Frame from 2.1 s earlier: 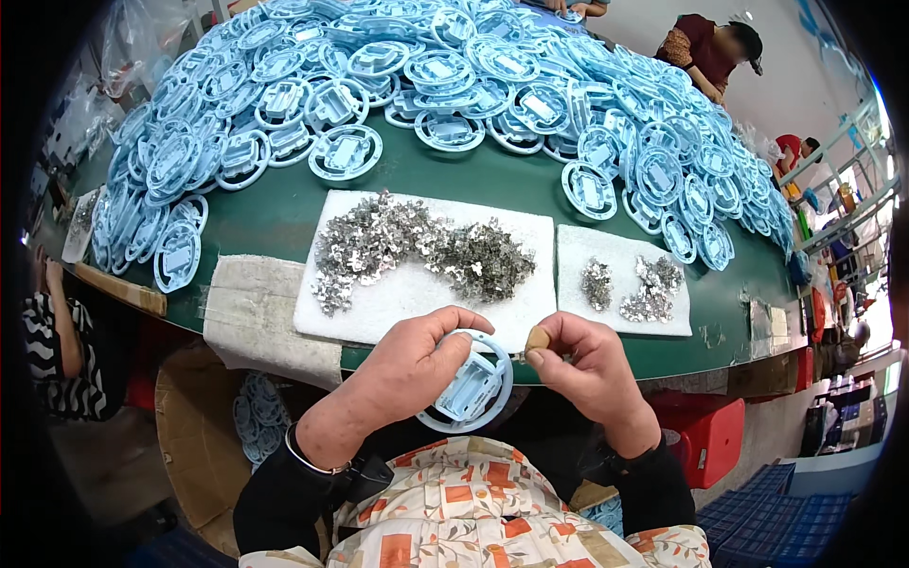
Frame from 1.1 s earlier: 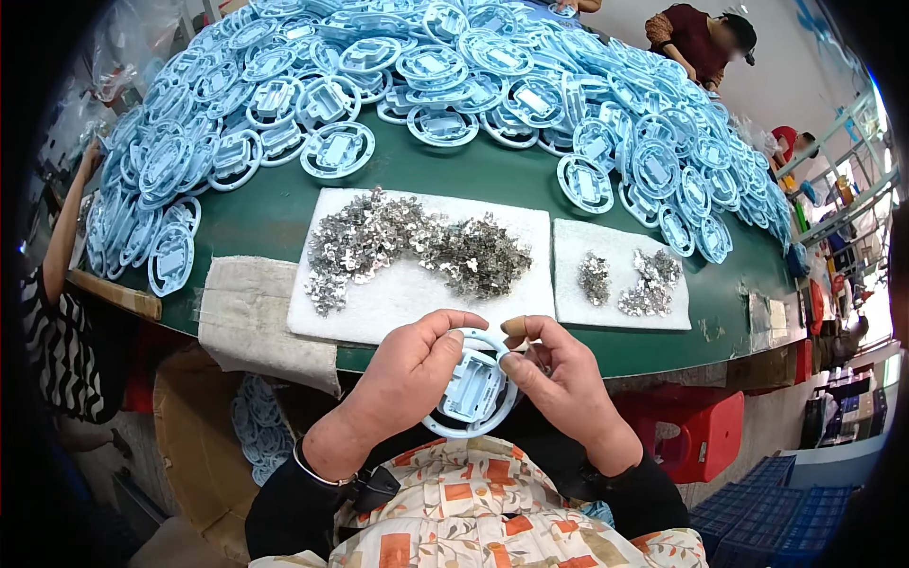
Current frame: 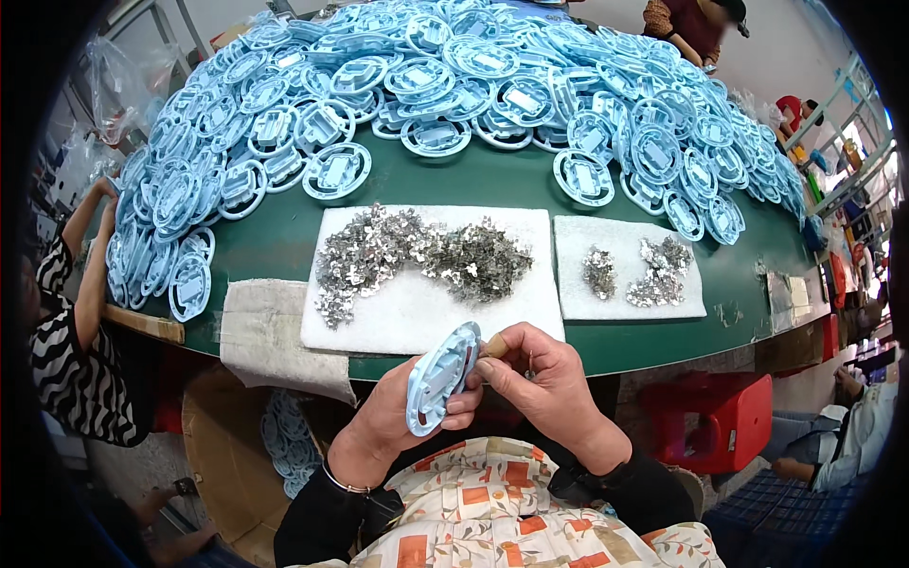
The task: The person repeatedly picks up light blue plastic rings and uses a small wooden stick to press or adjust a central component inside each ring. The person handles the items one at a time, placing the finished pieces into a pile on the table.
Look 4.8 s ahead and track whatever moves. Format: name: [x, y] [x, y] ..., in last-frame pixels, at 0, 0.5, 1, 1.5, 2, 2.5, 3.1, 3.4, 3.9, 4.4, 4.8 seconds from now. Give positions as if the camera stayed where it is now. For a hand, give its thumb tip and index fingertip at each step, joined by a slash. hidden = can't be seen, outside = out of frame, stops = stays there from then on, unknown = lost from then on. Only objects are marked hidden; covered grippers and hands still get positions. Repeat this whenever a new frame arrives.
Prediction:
light blue plastic ring: [443, 378] [451, 385] [474, 384] [472, 375] [430, 416] [416, 415] [417, 400] [408, 382] [428, 364] [438, 360] [436, 358]
thin stick tool: hidden hidden hidden hidden [393, 309] [404, 313] [386, 315] [452, 289] [448, 336] [464, 353] hidden
small metal clip: hidden hidden hidden hidden hidden hidden hidden [411, 315] [423, 335] hidden hidden
left hand: [437, 354]/[478, 361] [450, 360]/[485, 366] [435, 354]/[455, 330] [434, 349]/[456, 334] [421, 382]/[439, 382] [402, 384]/[427, 382] [388, 369]/[411, 359] [381, 349]/[403, 338] [400, 327]/[420, 321] [407, 322]/[421, 316] [405, 320]/[420, 316]
right hand: [481, 366]/[483, 356] [478, 364]/[490, 359] [510, 369]/[505, 364] [520, 361]/[508, 351] [402, 310]/[390, 298] [405, 317]/[409, 304] [401, 304]/[406, 293] [418, 315]/[421, 313] [436, 345]/[437, 334] [461, 355]/[439, 320] [476, 355]/[453, 326]

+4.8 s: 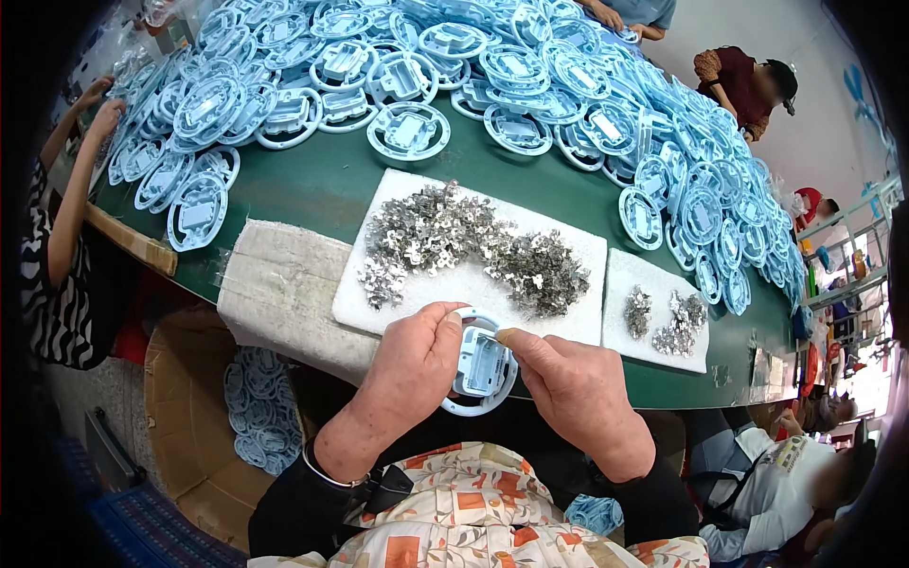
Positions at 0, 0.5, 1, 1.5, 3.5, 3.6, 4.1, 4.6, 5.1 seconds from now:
light blue plastic ring: [476, 362] [475, 363] [474, 362] [511, 401] [221, 424] [225, 400] hidden hidden hidden
light blue plastic ring: [514, 67] [514, 67] [514, 67] [514, 67] [514, 67] [514, 67] [514, 67] [514, 67] [552, 115]
thin stick tool: hidden hidden hidden [557, 351] [575, 341] [580, 342] [558, 349] [554, 378] [552, 358]
left hand: [455, 315]/[463, 313] [454, 317]/[461, 313] [452, 314]/[459, 309] [491, 364]/[510, 336] [208, 415]/[237, 395] [207, 409]/[219, 404] [371, 230]/[373, 210] [528, 126]/[536, 79] [539, 110]/[549, 100]
right hand: [522, 369]/[510, 335] [535, 370]/[512, 336] [523, 360]/[514, 345] [558, 375]/[537, 378] [548, 357]/[562, 366] [550, 360]/[563, 370] [542, 373]/[551, 375] [559, 396]/[543, 395] [543, 380]/[529, 373]

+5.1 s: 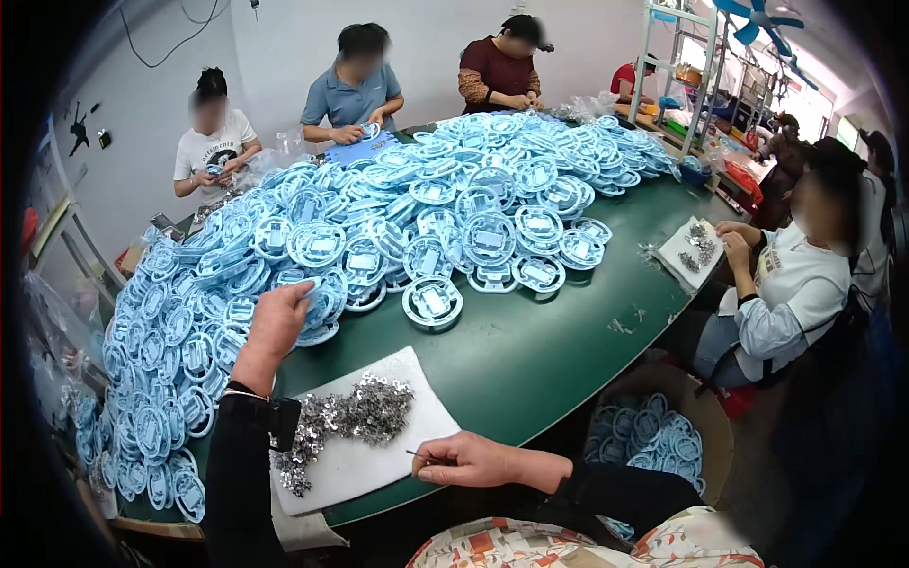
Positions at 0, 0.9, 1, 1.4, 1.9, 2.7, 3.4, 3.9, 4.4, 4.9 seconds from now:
light blue plastic ring: [318, 295] [356, 429] [390, 464] [420, 470] [390, 499] [400, 507] [437, 517] [437, 517] [400, 478] [377, 476]
thin stick tool: [425, 457] [484, 436] [476, 435] [460, 411] [443, 385] [427, 413] [460, 454] [440, 451] [480, 421] [472, 431]
small metal clip: hidden hidden hidden hidden hidden [417, 418] hidden hidden [457, 450] [420, 457]
left hand: [308, 301]/[311, 286] [321, 410]/[334, 389] [356, 442]/[369, 420] [387, 472]/[400, 452] [378, 477]/[397, 472] [384, 457]/[416, 472] [420, 465]/[418, 472] [430, 476]/[422, 483] [394, 463]/[407, 449] [371, 458]/[383, 443]
right hand: [425, 477]/[422, 475] [470, 454]/[457, 451] [461, 452]/[447, 446] [456, 453]/[446, 452] [443, 393]/[438, 385] [431, 419]/[426, 412] [457, 461]/[461, 459] [452, 473]/[459, 474] [464, 447]/[464, 448] [432, 459]/[434, 452]

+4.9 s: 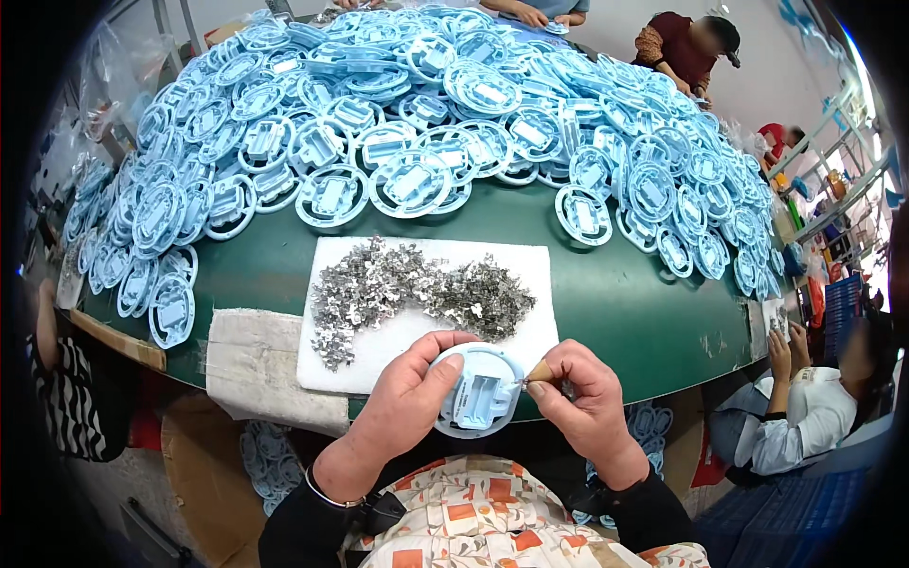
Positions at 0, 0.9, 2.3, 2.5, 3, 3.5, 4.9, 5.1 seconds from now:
light blue plastic ring: [474, 390] [495, 387] [489, 382] [489, 383] [491, 404] [480, 416] [397, 467] [397, 463]
thin stick tool: [592, 379] [570, 391] [539, 369] [535, 371] [567, 364] [569, 365] [360, 354] [387, 347]
small metal clip: [518, 382] [532, 411] hidden hidden hidden hidden hidden hidden
left hand: [459, 358]/[474, 345] [493, 386]/[485, 341] [496, 388]/[480, 349] [497, 389]/[481, 349] [493, 401]/[488, 348] [471, 384]/[488, 361] [379, 445]/[399, 412] [374, 415]/[401, 408]
right hand: [532, 390]/[539, 383] [543, 410]/[542, 406] [530, 376]/[539, 367] [527, 375]/[534, 364] [530, 376]/[521, 371] [525, 377]/[508, 369] [373, 362]/[375, 349] [397, 358]/[402, 347]

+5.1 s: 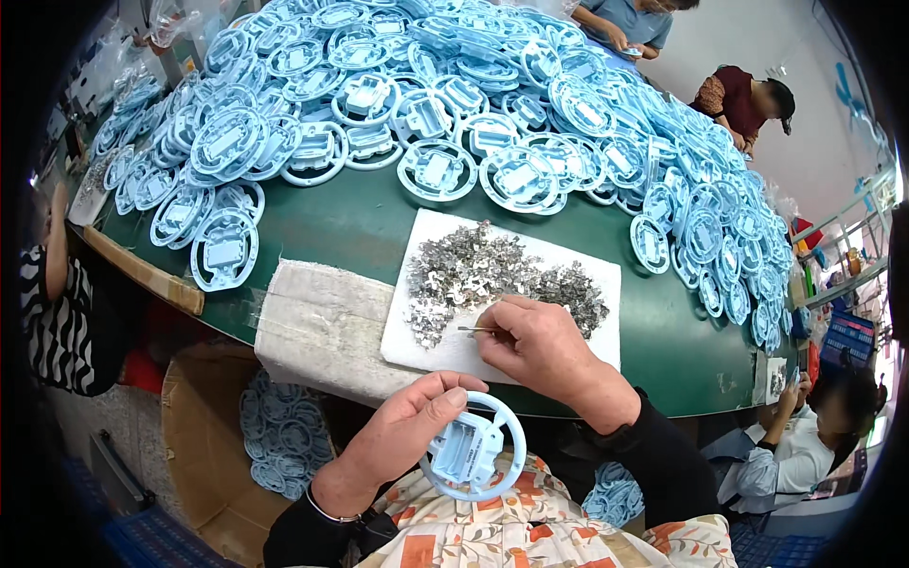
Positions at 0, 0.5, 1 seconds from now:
light blue plastic ring: [472, 446] [517, 452] [540, 428]
thin stick tool: [476, 329] [572, 373] [576, 363]
small metal clip: hidden [531, 385] [563, 375]
left hand: [461, 395]/[481, 391] [526, 392]/[532, 402] [556, 375]/[553, 387]
right hand: [485, 342]/[490, 332] [540, 386]/[544, 381] [572, 378]/[576, 369]

